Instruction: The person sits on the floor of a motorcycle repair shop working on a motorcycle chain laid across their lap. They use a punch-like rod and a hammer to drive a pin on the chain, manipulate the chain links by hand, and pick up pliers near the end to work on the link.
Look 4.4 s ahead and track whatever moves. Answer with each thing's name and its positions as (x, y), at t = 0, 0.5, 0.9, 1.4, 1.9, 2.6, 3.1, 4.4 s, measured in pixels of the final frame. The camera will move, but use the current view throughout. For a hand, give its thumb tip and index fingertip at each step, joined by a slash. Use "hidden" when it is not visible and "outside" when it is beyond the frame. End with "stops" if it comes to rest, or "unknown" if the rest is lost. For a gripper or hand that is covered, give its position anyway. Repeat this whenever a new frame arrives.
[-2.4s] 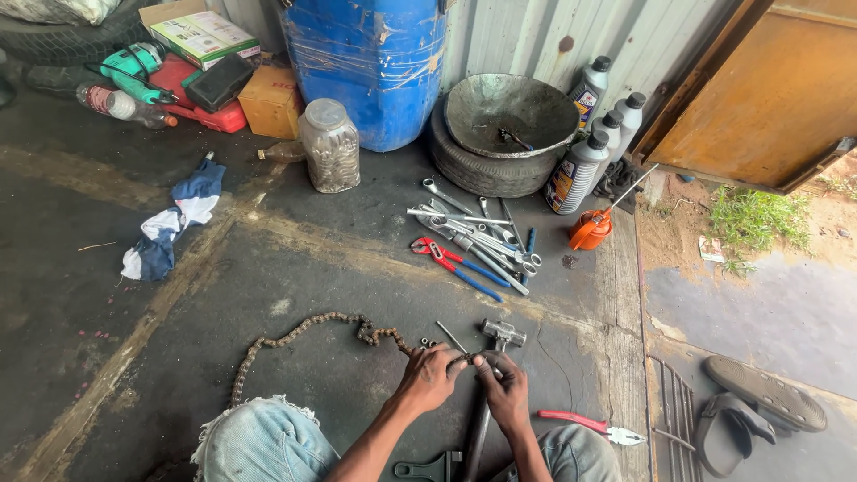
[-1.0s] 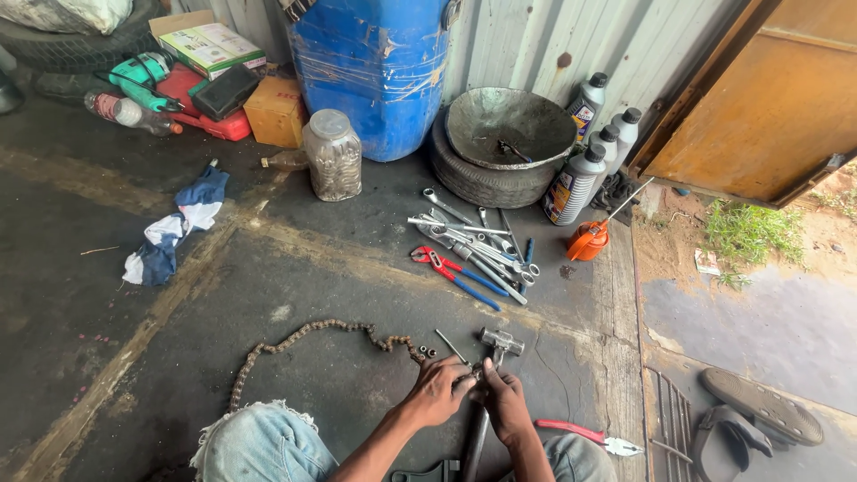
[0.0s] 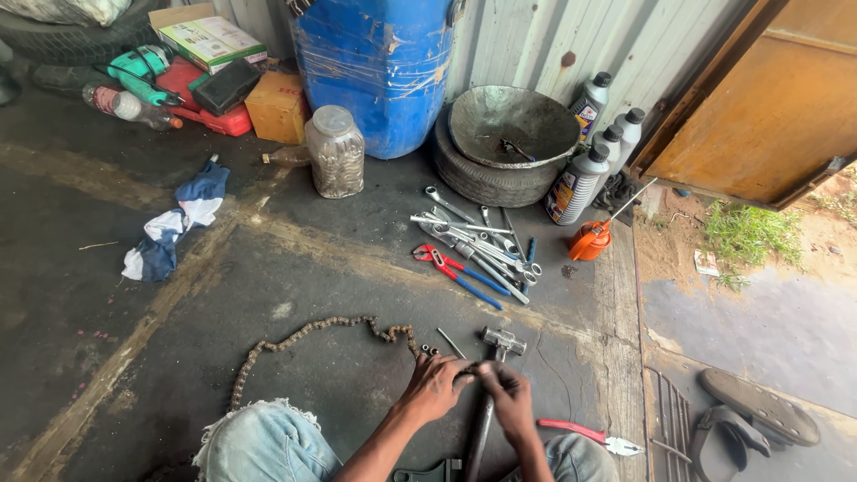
red-handled pliers: (597, 438) (597, 438) (578, 414) (596, 393) (548, 394) (475, 396) (460, 394) (456, 392)
small metal chain breaker tool: (474, 371) (461, 369) stops
left hand: (470, 378)/(468, 365) (454, 373)/(453, 359) (453, 376)/(452, 362) (448, 369)/(450, 358) (452, 361)/(453, 350) (445, 359)/(445, 349) (436, 361)/(441, 353) (437, 363)/(439, 356)
right hand: (491, 366)/(487, 363) (603, 401)/(625, 419) (569, 393)/(590, 409) (579, 381)/(604, 383) unknown

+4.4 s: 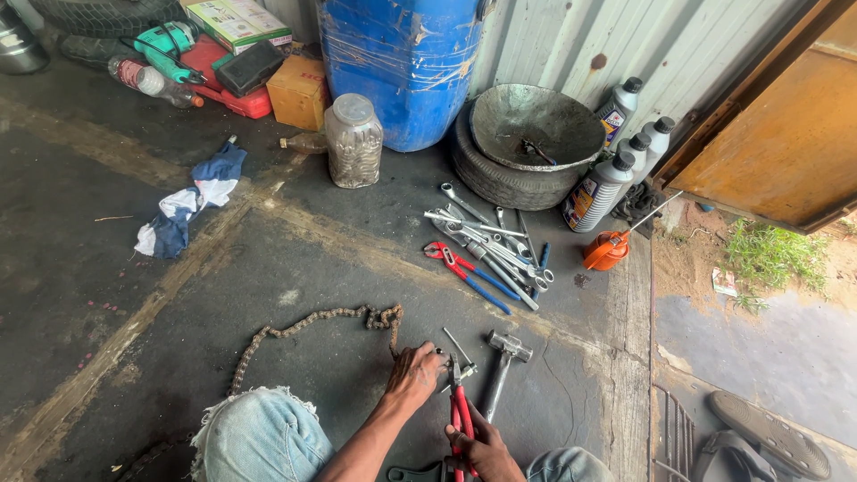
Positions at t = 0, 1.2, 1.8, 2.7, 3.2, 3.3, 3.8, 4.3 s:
red-handled pliers: (458, 398) (458, 397) (458, 398) (460, 401) (458, 396) (462, 399) (460, 387) (470, 385)
left hand: (438, 364)/(441, 357) (441, 366)/(443, 356) (455, 384)/(431, 356) (456, 414)/(432, 356) (455, 406)/(434, 358) (454, 402)/(432, 353) (447, 360)/(441, 354) (435, 367)/(431, 356)
right hand: (448, 429)/(460, 399) (445, 433)/(456, 411) (453, 447)/(460, 408) (458, 456)/(456, 408) (455, 448)/(454, 404) (457, 442)/(458, 404) (452, 439)/(474, 395) (465, 436)/(470, 404)

